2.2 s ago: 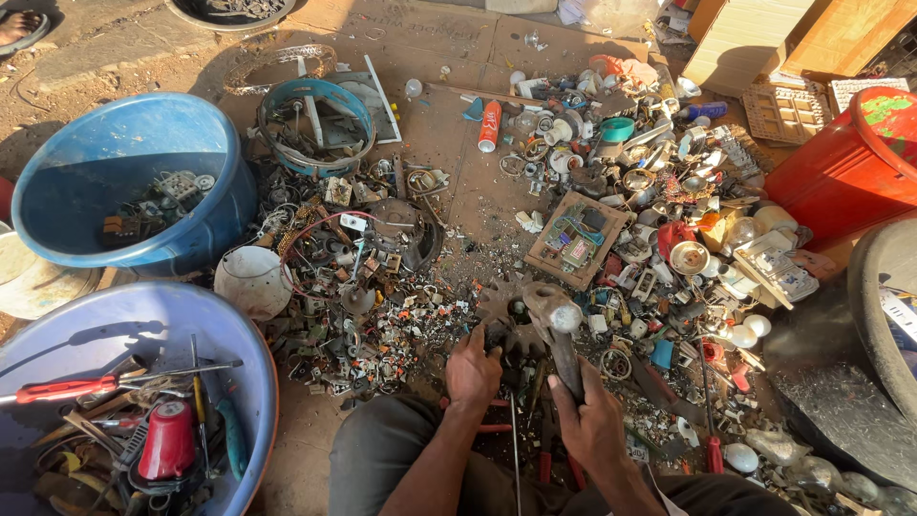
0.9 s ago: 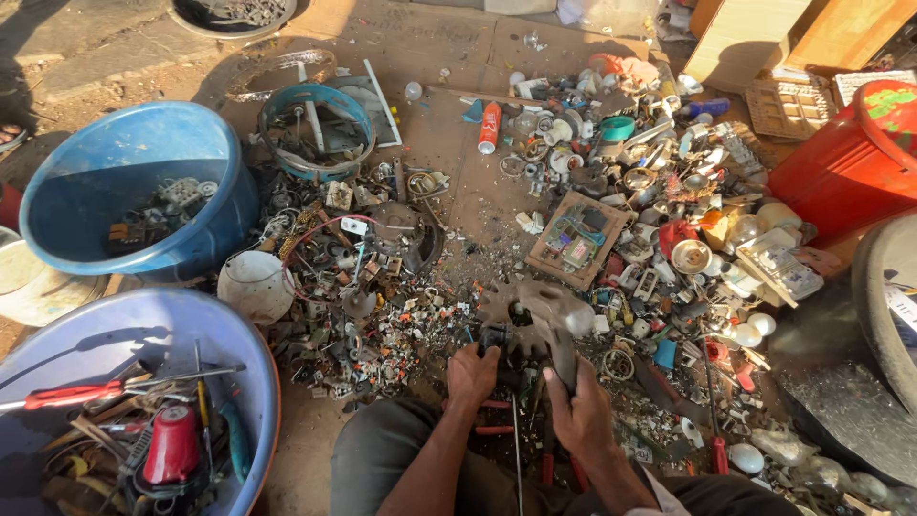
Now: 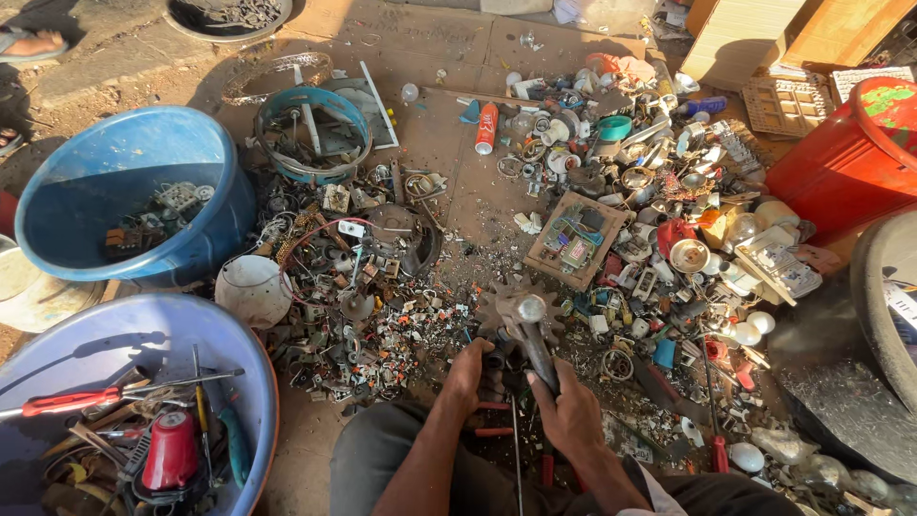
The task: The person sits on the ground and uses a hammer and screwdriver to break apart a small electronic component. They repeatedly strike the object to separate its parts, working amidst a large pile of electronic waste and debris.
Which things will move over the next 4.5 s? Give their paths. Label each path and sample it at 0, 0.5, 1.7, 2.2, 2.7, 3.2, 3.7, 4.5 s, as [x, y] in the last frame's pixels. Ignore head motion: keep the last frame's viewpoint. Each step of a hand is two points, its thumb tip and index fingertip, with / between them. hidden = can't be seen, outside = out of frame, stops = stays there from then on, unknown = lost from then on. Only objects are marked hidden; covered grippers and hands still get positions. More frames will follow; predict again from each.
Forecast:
steel hammer with dark handle: [536, 344] [533, 352] [574, 347] [552, 339] [536, 346] [548, 345] [557, 359] [546, 352]
small black electrical component: [493, 358] [492, 336] [503, 338] [493, 337] [492, 336] [494, 343] [465, 336] [440, 323]
left hand: [489, 342]/[499, 358] [482, 319]/[482, 359] [496, 349]/[490, 324] [494, 348]/[487, 328] [501, 346]/[481, 325] [501, 353]/[486, 324] [450, 322]/[460, 324] [428, 313]/[447, 295]
right hand: [535, 382]/[548, 369] [535, 394]/[550, 385] [559, 371]/[573, 351] [544, 374]/[555, 365] [534, 381]/[546, 373] [546, 376]/[558, 363] [541, 381]/[547, 382] [538, 354]/[551, 339]

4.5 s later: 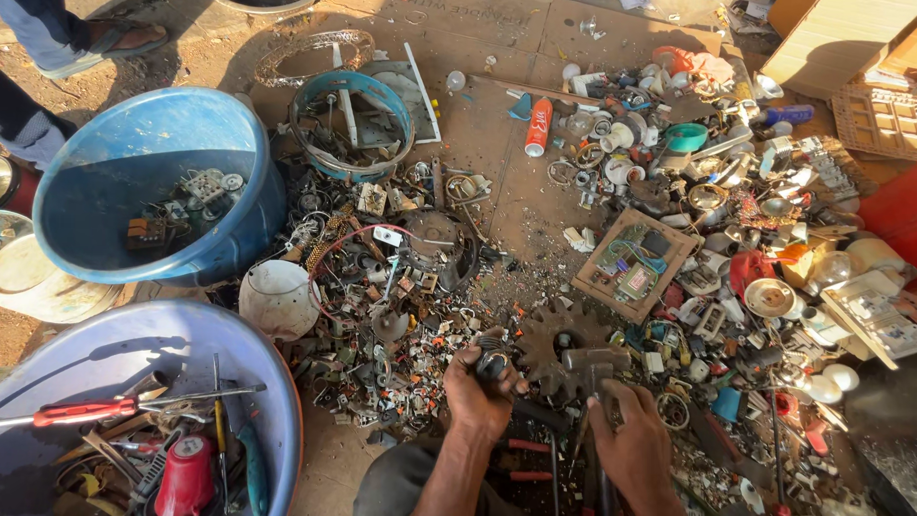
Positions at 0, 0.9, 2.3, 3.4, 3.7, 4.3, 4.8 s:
steel hammer with dark handle: [599, 396] hidden [613, 404] [613, 404] [613, 404] [607, 397] [630, 394]
small black electrical component: [490, 363] [486, 364] outside [616, 514] [615, 496] [555, 384] [546, 380]
left hand: [478, 350]/[499, 330] [469, 352]/[486, 338] outside outside/[614, 507] [613, 495]/[609, 478] [560, 377]/[549, 377] [548, 372]/[542, 380]
right hand: [595, 404]/[609, 386] [496, 285]/[503, 265] outside/[635, 512] [630, 505]/[629, 502] [632, 487]/[626, 483] [604, 426]/[625, 413] [623, 433]/[644, 402]

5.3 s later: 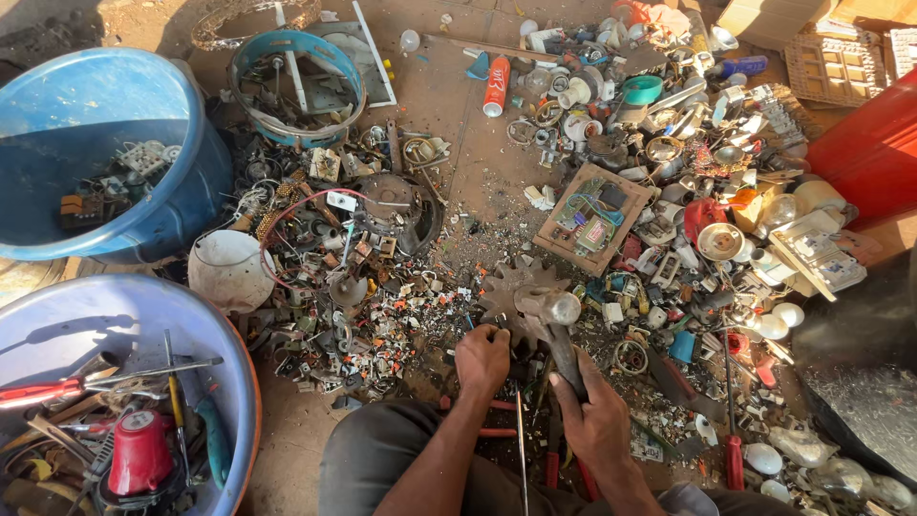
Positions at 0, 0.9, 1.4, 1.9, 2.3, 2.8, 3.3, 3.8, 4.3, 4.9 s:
left hand: [503, 332]/[502, 339] [504, 332]/[501, 338] [504, 332]/[503, 346] [505, 332]/[503, 341] [504, 333]/[501, 339] [505, 331]/[490, 325] [502, 333]/[497, 321] [503, 332]/[497, 327] [506, 328]/[500, 323] [504, 330]/[500, 335]
right hand: [554, 379]/[573, 347] [546, 379]/[563, 347] [553, 377]/[574, 346] [558, 387]/[579, 355] [553, 379]/[573, 349] [551, 381]/[559, 358] [554, 383]/[563, 363] [552, 388]/[574, 357] [551, 389]/[569, 353] [552, 385]/[575, 350]

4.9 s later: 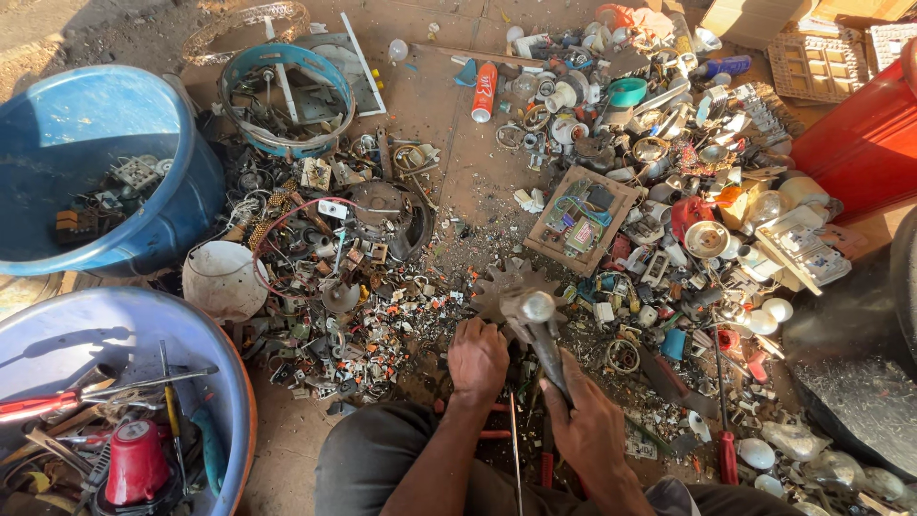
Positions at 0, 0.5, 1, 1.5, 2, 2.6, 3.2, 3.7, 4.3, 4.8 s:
small black electrical component: [500, 331] [497, 334] [502, 330] [498, 334] [512, 337] [508, 339] [512, 346] [464, 360] [464, 360] [483, 361]
left hand: [495, 333]/[491, 338] [491, 338]/[489, 344] [494, 335]/[492, 338] [492, 331]/[488, 334] [512, 335]/[512, 325] [514, 334]/[516, 331] [516, 351]/[516, 345] [459, 320]/[460, 312] [419, 309]/[416, 313] [487, 338]/[477, 334]
right hand: [542, 385]/[563, 350] [548, 391]/[564, 354] [549, 378]/[571, 347] [547, 380]/[556, 353] [552, 371]/[561, 353] [563, 372]/[571, 351] [775, 493]/[730, 458] outside [568, 392]/[574, 374] [537, 390]/[545, 362]

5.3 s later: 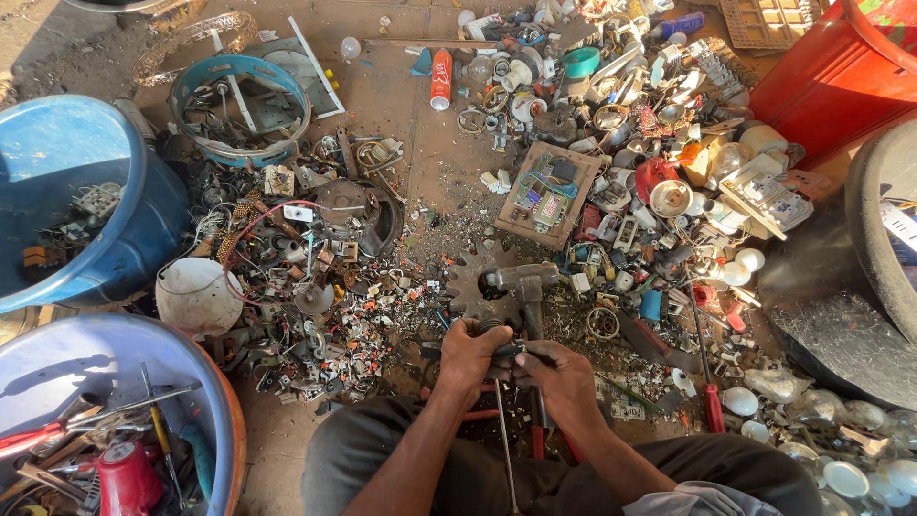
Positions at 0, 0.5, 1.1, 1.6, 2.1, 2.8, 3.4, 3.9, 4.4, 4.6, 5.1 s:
steel hammer with dark handle: [533, 315] [533, 315] [533, 315] [533, 315] [536, 317] [524, 327] [530, 317] [533, 315] [537, 323] [537, 325] [538, 333]
small black electrical component: [497, 344] [485, 327] [497, 338] [472, 329] [457, 321] [454, 310] [457, 308] [455, 315] [476, 310] [482, 317] [517, 366]
left hand: [505, 328]/[490, 327] [492, 321]/[490, 322] [491, 313]/[497, 321] [471, 315]/[465, 306] [459, 310]/[458, 311] [461, 310]/[451, 304] [464, 307]/[450, 302] [460, 309]/[450, 304] [477, 320]/[469, 302] [476, 316]/[476, 300] [507, 360]/[514, 347]
right hand: [523, 358]/[517, 349] [552, 338]/[541, 336] outside [647, 377]/[654, 354] [533, 332]/[528, 341] [524, 362]/[536, 324] [528, 363]/[540, 323] [533, 352]/[544, 326] [527, 351]/[532, 348] [531, 357]/[538, 352] [527, 366]/[527, 348]

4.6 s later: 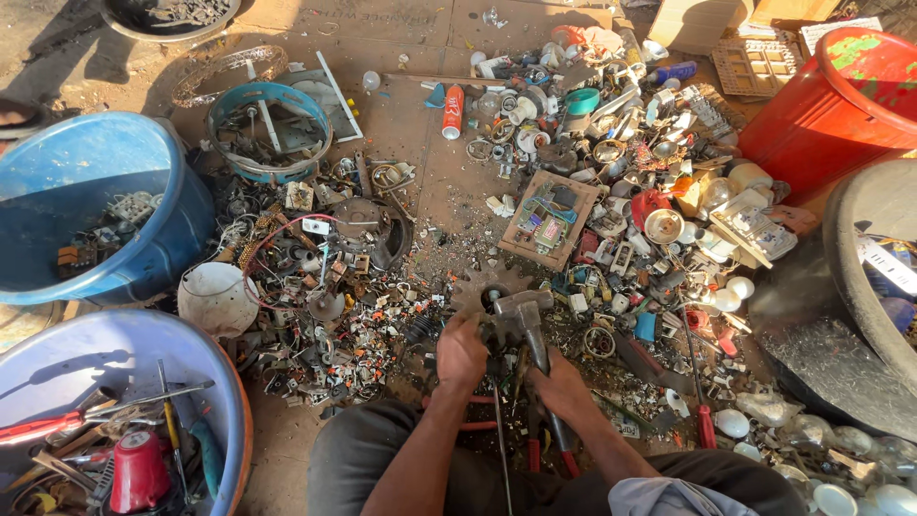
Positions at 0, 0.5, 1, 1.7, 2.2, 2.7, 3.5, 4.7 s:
steel hammer with dark handle: [534, 340] [536, 347] [536, 347] [536, 347] [531, 353] [530, 336] [502, 341] [508, 334]
small black electrical component: [483, 330] [514, 372] [519, 438] [517, 445] [478, 354] [471, 325] stops
left hand: [476, 329]/[477, 314] [506, 371]/[512, 359] [512, 430]/[524, 420] [512, 425]/[524, 430] [484, 356]/[482, 350] [471, 323]/[466, 322] stops
right hand: [528, 370]/[535, 365] [524, 375]/[524, 358] [536, 443]/[528, 434] [532, 451]/[526, 443] [534, 372]/[543, 353] [525, 355]/[521, 364] [511, 371]/[526, 341] [511, 367]/[525, 339]

